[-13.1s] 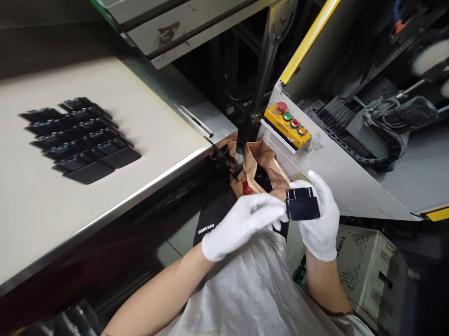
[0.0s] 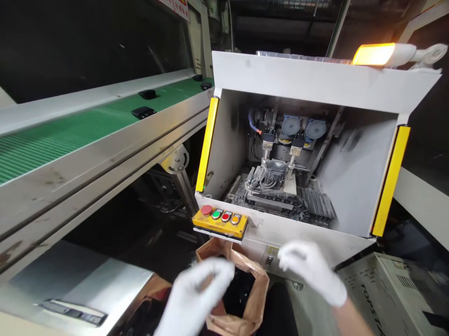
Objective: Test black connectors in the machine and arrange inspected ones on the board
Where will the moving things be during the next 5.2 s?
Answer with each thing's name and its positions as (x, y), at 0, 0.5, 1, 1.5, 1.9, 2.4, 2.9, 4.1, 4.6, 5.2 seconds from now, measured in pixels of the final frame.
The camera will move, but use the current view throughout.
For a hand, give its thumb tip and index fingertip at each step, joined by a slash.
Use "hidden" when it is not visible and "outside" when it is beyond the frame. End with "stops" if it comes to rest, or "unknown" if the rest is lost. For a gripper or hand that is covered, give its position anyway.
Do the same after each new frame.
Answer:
black connector: (269, 137) (269, 134) (269, 132) (268, 132) (268, 130) (269, 127) (205, 229) hidden hidden hidden
black connector: (297, 142) (298, 137) (298, 137) (297, 136) (297, 135) (297, 135) (239, 214) hidden hidden hidden
black connector: hidden hidden hidden hidden hidden hidden hidden outside outside (286, 290)
right hand: (282, 261)/(280, 266) (289, 141)/(290, 140) (286, 141)/(289, 140) (287, 141)/(289, 139) (286, 141)/(289, 138) (285, 139)/(290, 137) (233, 215)/(238, 224) outside outside (271, 287)/(275, 299)

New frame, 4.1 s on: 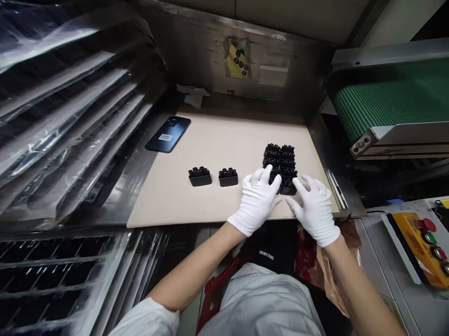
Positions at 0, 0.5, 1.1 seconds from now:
black connector: (271, 182) (269, 204) outside
black connector: (288, 185) (339, 219) outside
left hand: (279, 197)/(279, 180) (290, 215)/(283, 199) outside
right hand: (292, 197)/(296, 181) (341, 221)/(335, 207) outside

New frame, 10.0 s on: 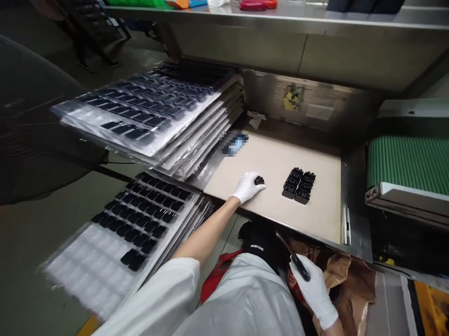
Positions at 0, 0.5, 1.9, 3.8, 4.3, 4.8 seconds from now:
black connector: (259, 181) (239, 223) (227, 234) hidden hidden hidden
black-handled hand tool: (297, 263) (285, 262) (264, 267) hidden (327, 266) hidden
left hand: (266, 187)/(262, 181) (246, 226)/(246, 218) (228, 240)/(231, 228) unknown
right hand: (292, 265)/(290, 259) (279, 268)/(279, 265) (260, 270)/(267, 282) unknown

